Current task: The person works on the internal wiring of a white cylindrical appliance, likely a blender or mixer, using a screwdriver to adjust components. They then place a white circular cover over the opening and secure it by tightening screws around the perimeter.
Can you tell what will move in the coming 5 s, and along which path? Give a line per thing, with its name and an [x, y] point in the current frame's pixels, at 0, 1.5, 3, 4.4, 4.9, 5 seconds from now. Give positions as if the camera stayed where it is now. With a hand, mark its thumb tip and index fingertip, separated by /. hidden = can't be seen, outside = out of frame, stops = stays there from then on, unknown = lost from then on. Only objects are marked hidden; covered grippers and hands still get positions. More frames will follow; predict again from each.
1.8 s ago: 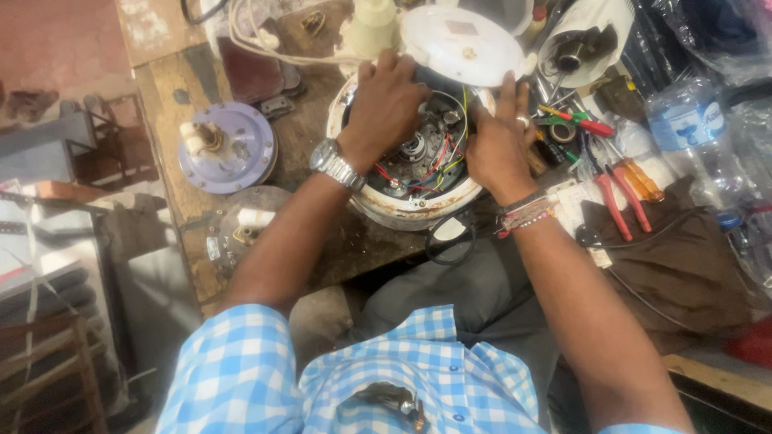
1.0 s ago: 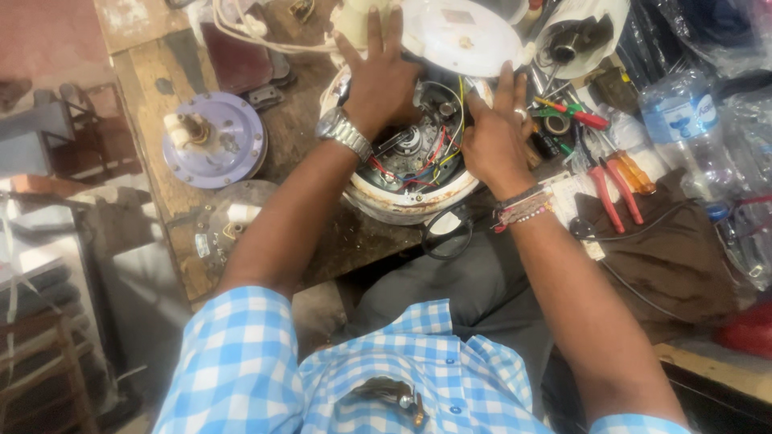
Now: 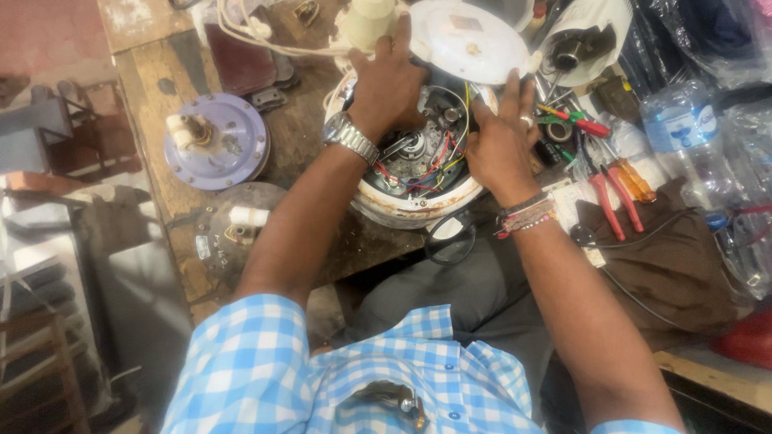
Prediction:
right hand: [480, 140]/[471, 105] [463, 128]/[453, 113] [461, 120]/[453, 111] [462, 112]/[459, 100] [612, 141]/[615, 130] [612, 155]/[619, 145]

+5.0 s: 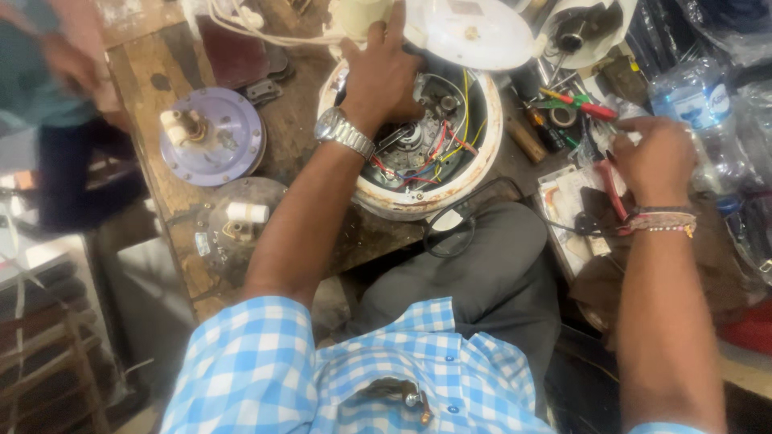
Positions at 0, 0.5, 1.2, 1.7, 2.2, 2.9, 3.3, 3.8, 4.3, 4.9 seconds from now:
orange-handled screwdriver: [628, 156] [632, 153] [664, 158] [650, 119] [647, 29] [506, 43] [501, 45] [498, 46] [488, 53] [475, 41]
right hand: [616, 140]/[622, 129] [621, 183]/[637, 169] [676, 178]/[694, 166] [676, 113]/[684, 95] [619, 54]/[677, 9] [517, 41]/[544, 14] [514, 39]/[547, 8] [509, 42]/[543, 9] [501, 49]/[531, 15] [506, 7]/[501, 14]

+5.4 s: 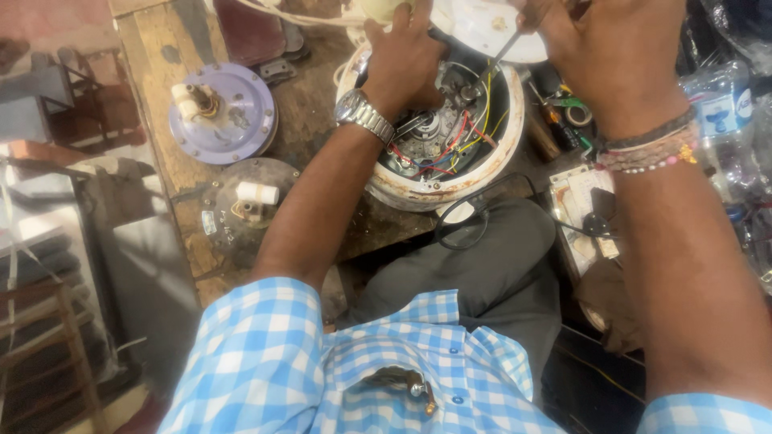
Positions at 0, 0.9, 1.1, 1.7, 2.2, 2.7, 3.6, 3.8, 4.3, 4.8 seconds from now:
orange-handled screwdriver: [522, 28] [512, 23] [512, 23] [581, 71] [567, 82] [563, 82] [577, 78] [575, 78] [549, 49] [549, 50]
right hand: [548, 4]/[541, 11] [522, 4]/[517, 11] [528, 7]/[519, 12] [565, 73]/[631, 31] [561, 77]/[615, 53] [559, 77]/[611, 53] [583, 79]/[644, 52] [589, 82]/[650, 43] [555, 55]/[602, 12] [550, 48]/[597, 9]

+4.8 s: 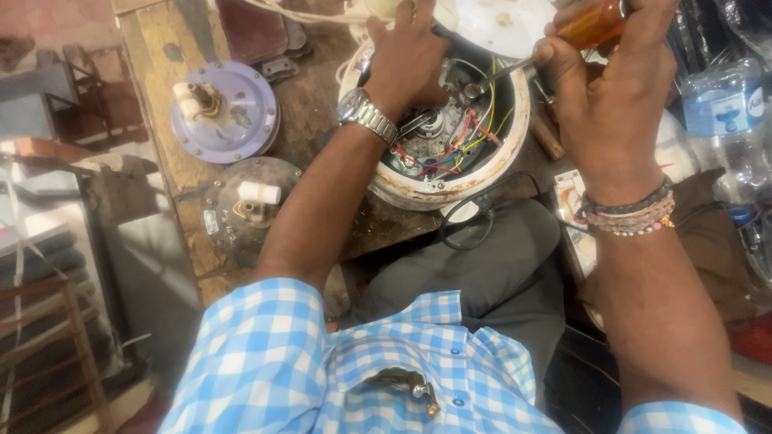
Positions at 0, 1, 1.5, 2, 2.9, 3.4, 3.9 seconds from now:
orange-handled screwdriver: [554, 46] [521, 29] [517, 22] [511, 22] [518, 25] stops
right hand: [554, 44]/[604, 4] [526, 19]/[554, 1] [539, 6]/[523, 6] [526, 12]/[525, 10] [524, 33]/[528, 32] [528, 23]/[532, 18] [523, 19]/[525, 12]

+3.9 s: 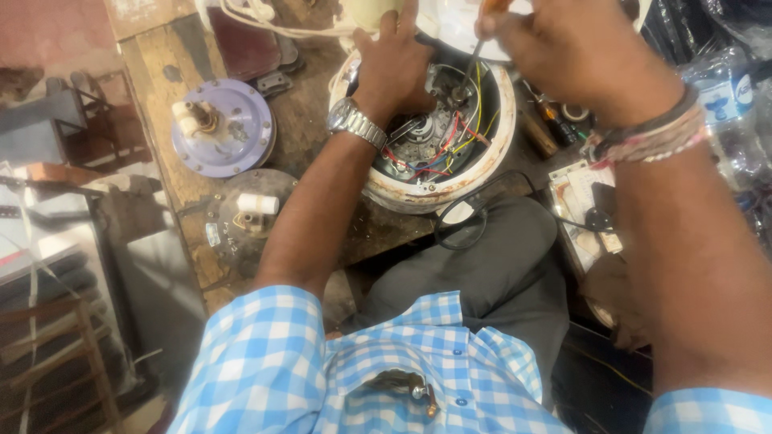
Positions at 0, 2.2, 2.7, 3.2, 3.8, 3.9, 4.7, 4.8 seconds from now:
orange-handled screwdriver: [485, 30] hidden [490, 29] [518, 45] [555, 67] [566, 76] [552, 80] [553, 77]

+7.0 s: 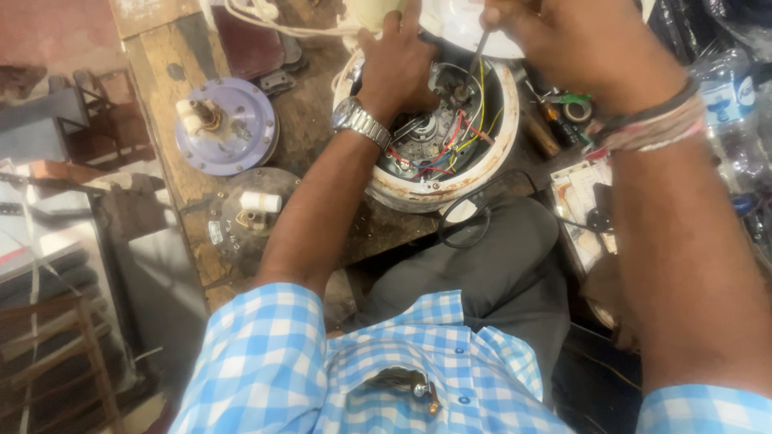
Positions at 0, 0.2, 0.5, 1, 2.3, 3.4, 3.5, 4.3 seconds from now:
orange-handled screwdriver: hidden hidden hidden [487, 30] [491, 30] [566, 129] [548, 135] [536, 126]
left hand: [427, 100]/[431, 66] [428, 100]/[434, 65] [427, 101]/[431, 64] [427, 100]/[431, 64] [428, 102]/[431, 65] [432, 94]/[439, 59] [427, 71]/[444, 55] [429, 122]/[428, 98]

